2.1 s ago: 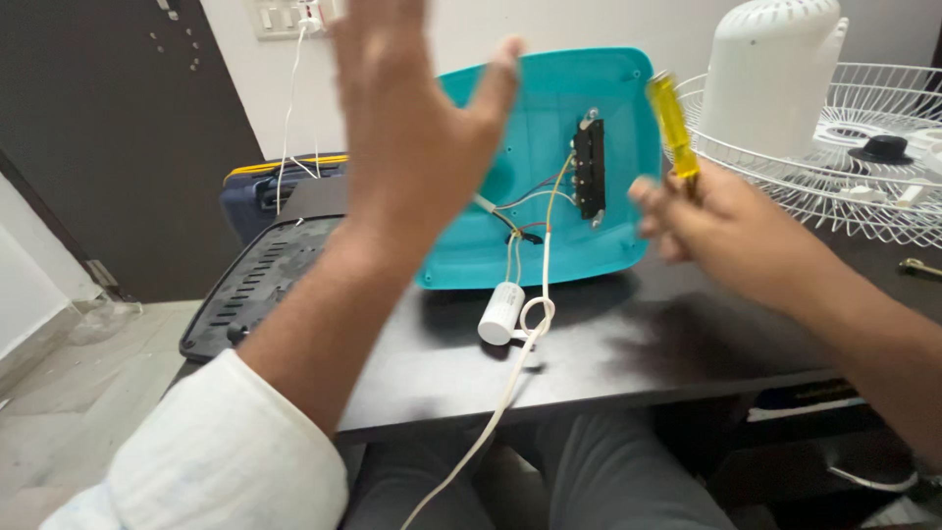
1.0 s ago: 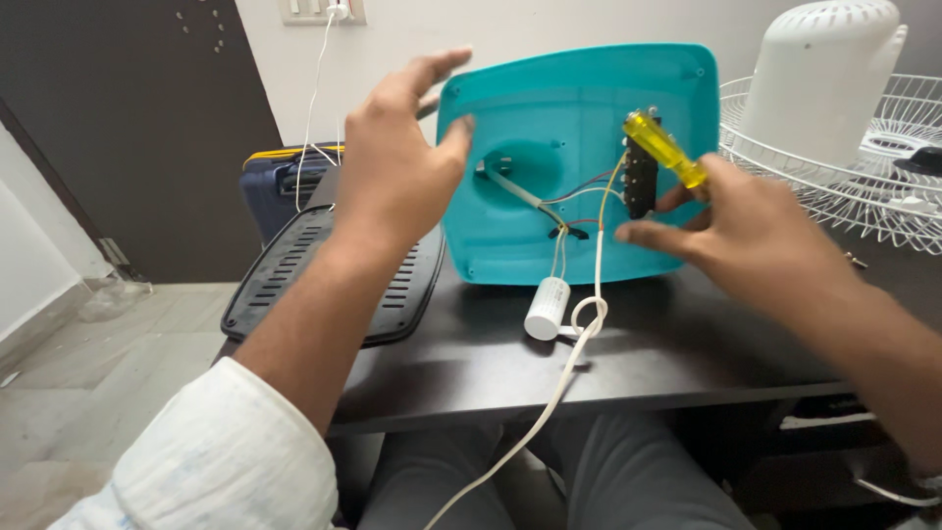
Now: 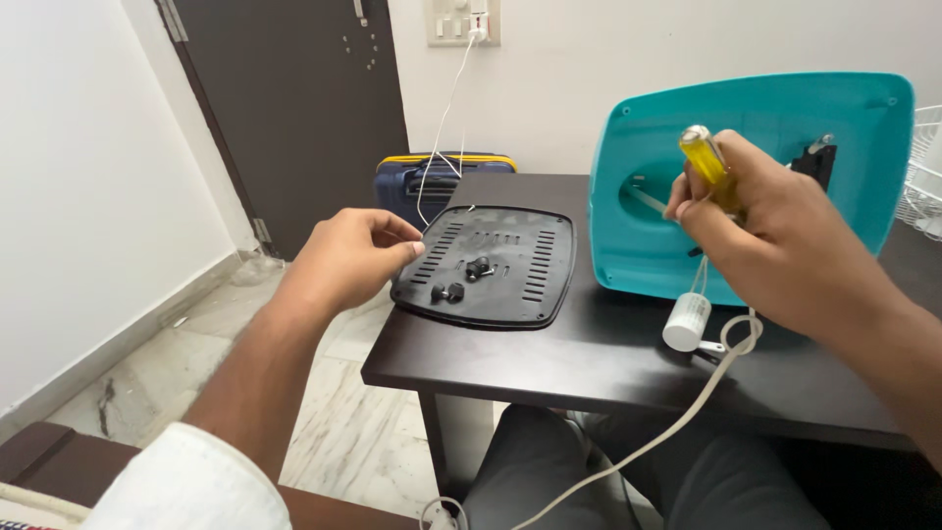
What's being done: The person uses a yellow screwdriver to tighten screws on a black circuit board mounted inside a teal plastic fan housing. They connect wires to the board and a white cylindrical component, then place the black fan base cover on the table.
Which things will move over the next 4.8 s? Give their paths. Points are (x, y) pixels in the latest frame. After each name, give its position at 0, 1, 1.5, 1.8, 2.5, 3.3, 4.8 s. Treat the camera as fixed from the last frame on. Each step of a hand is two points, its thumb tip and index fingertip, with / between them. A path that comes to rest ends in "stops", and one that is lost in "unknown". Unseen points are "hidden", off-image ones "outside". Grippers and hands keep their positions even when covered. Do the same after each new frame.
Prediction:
yellow screwdriver: (712, 174) (916, 178) outside (912, 220) (846, 227) outside (914, 290)
small metal screw: (471, 208) hidden hidden hidden (711, 233) hidden hidden
left hand: (417, 251)/(411, 245) (458, 207)/(458, 200) (445, 212)/(431, 214) (449, 180)/(433, 199) (698, 248)/(701, 217) (607, 308)/(605, 288) (709, 187)/(690, 149)
right hand: (692, 202)/(686, 203) (859, 174)/(853, 220) (929, 191)/(890, 210) (855, 228)/(824, 232) (778, 222)/(732, 230) (925, 226)/(882, 222) (864, 285)/(846, 288)

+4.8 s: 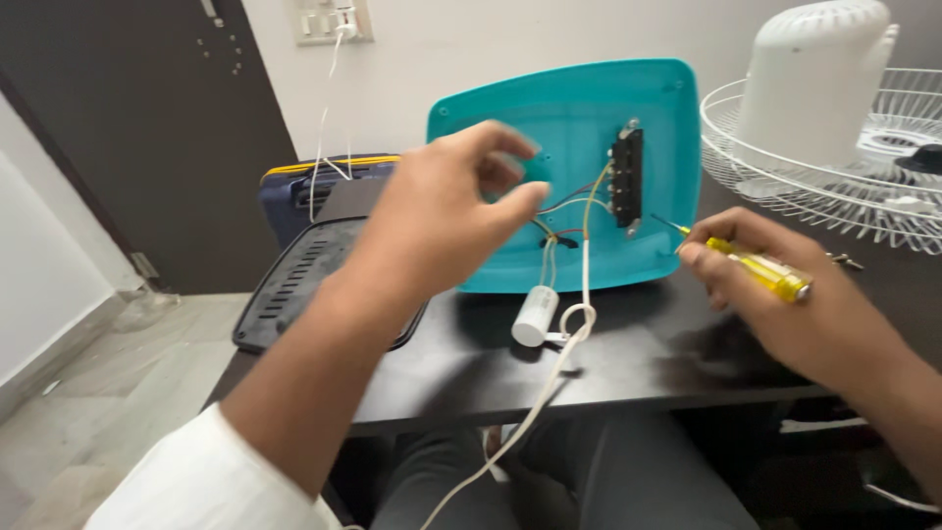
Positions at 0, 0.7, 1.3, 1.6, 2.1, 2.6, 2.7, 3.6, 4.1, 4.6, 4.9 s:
yellow screwdriver: (736, 259) (730, 278) (726, 271) (732, 262) (747, 258) (698, 279) (696, 278) (696, 285) (695, 286) (696, 269) (692, 263)
left hand: (534, 191)/(518, 154) (610, 248)/(652, 114) (615, 240)/(656, 120) (622, 244)/(659, 118) (657, 228)/(665, 99) (607, 51)/(527, 66) (607, 50)/(528, 80) (611, 55)/(530, 92) (608, 56)/(528, 89) (603, 54)/(540, 75) (602, 59)/(541, 77)
right hand: (696, 261)/(687, 265) (706, 276)/(689, 268) (703, 271)/(687, 261) (713, 251)/(693, 251) (699, 239)/(666, 252) (696, 258)/(663, 244) (692, 252)/(658, 249) (682, 259)/(662, 248) (685, 261)/(668, 251) (694, 246)/(635, 258) (693, 237)/(647, 264)

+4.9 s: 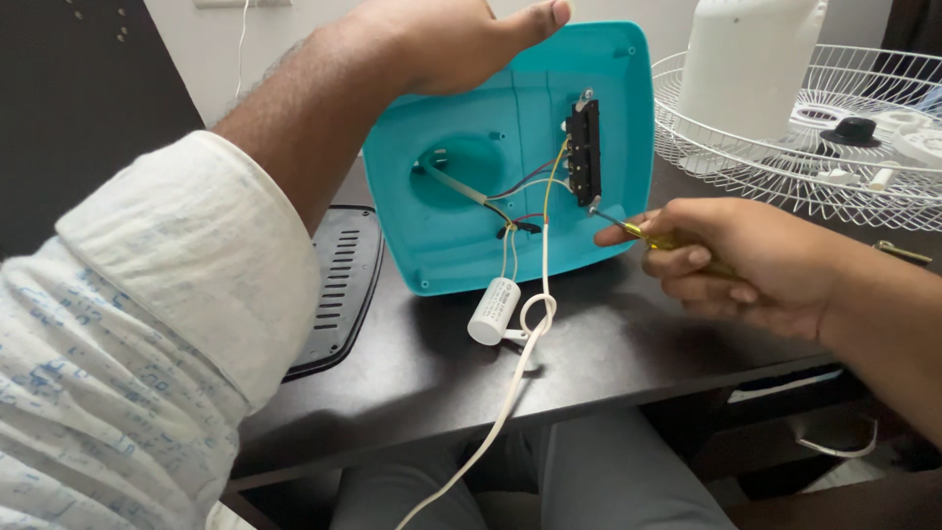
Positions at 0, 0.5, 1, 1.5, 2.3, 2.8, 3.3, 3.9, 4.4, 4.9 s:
yellow screwdriver: (662, 243) (672, 242) (670, 253) (679, 240) (666, 253) (672, 245) (654, 231) (686, 240) (639, 221) (668, 231)
left hand: (562, 15)/(492, 38) (567, 7)/(489, 47) (571, 7)/(488, 46) (570, 4)/(485, 47) (569, 6)/(486, 46) (570, 2)/(484, 52) outside/(488, 48) outside/(482, 53) (565, 2)/(484, 48) (564, 3)/(481, 56)
right hand: (664, 216)/(615, 246) (648, 207)/(629, 252) (640, 238)/(618, 233) (655, 202)/(628, 230) (639, 263)/(635, 227) (644, 208)/(623, 230) (649, 233)/(641, 223) (627, 200)/(639, 223) (632, 227)/(618, 194) (645, 214)/(623, 228)

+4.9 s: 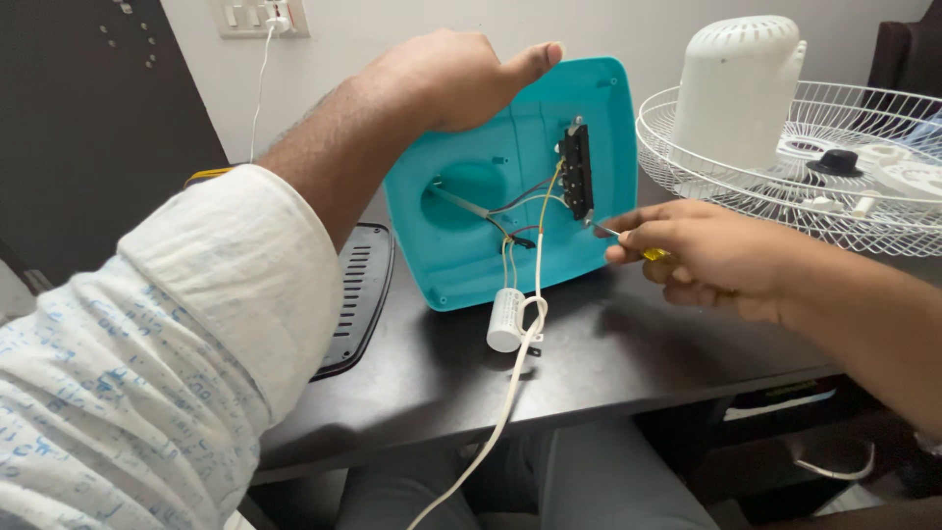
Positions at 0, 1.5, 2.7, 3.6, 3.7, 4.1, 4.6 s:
yellow screwdriver: (653, 253) (643, 245) (646, 253) (663, 264) (658, 263) (633, 251) (668, 251)
left hand: (556, 52)/(483, 94) (559, 56)/(495, 106) (552, 55)/(494, 97) (554, 54)/(491, 101) (555, 54)/(494, 101) (564, 57)/(504, 97) (562, 60)/(503, 93)
right hand: (633, 237)/(613, 250) (633, 257)/(661, 240) (650, 256)/(650, 256) (657, 252)/(653, 280) (653, 264)/(644, 267) (642, 252)/(636, 258) (650, 263)/(640, 240)

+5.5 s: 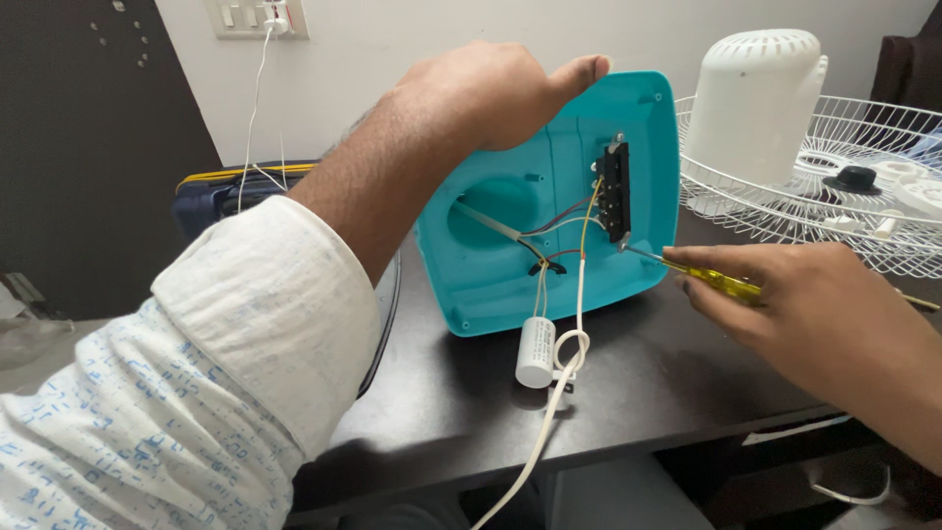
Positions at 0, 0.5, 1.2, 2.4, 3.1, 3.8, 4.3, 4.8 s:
yellow screwdriver: (698, 274) (694, 265) (657, 283) (714, 279) (697, 277) (697, 257) (685, 251) (686, 265)
right hand: (685, 293)/(670, 259) (691, 280)/(678, 260) (663, 306)/(664, 274) (696, 294)/(681, 267) (703, 294)/(694, 274) (697, 280)/(700, 256) (689, 254)/(680, 262) (707, 298)/(707, 269)

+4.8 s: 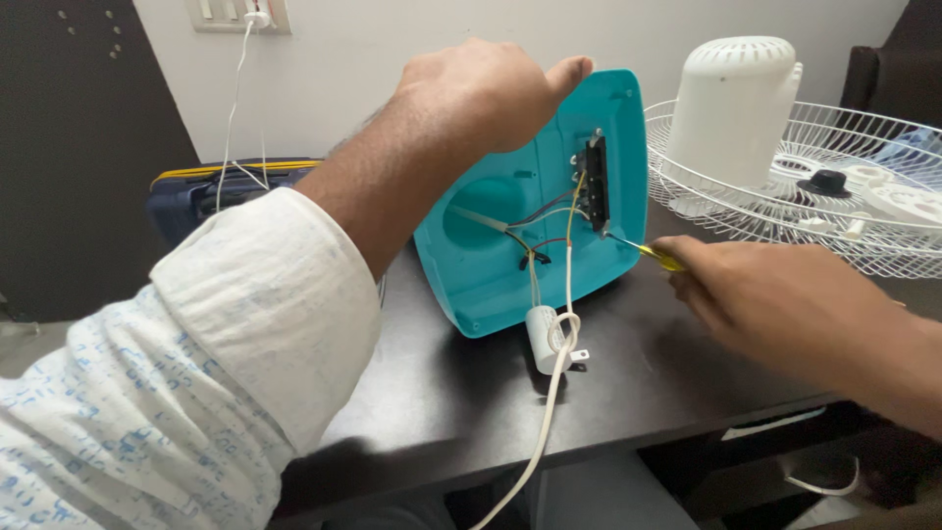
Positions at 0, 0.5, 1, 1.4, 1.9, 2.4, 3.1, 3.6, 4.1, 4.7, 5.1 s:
yellow screwdriver: (665, 259) (671, 255) (663, 254) (665, 243) (668, 248) (690, 219) (550, 207) (564, 219) (632, 222) (681, 248) (687, 262)
small metal screw: hidden hidden hidden hidden hidden hidden (314, 364) (328, 358) (409, 327) (520, 286) (604, 255)
left hand: (578, 63)/(514, 102) (573, 61)/(512, 100) (574, 61)/(512, 97) (577, 59)/(514, 97) (573, 62)/(510, 102) (568, 77)/(489, 108) (295, 240)/(296, 229) (306, 380)/(323, 354) (313, 375)/(309, 362) (436, 306)/(424, 296) (639, 276)/(647, 185)
right hand: (685, 290)/(685, 263) (672, 244)/(659, 277) (676, 278)/(673, 246) (661, 241)/(645, 268) (655, 245)/(668, 273) (674, 199)/(662, 240) (535, 240)/(537, 248) (533, 246)/(543, 249) (591, 250)/(608, 260) (625, 222)/(594, 228) (629, 239)/(596, 272)

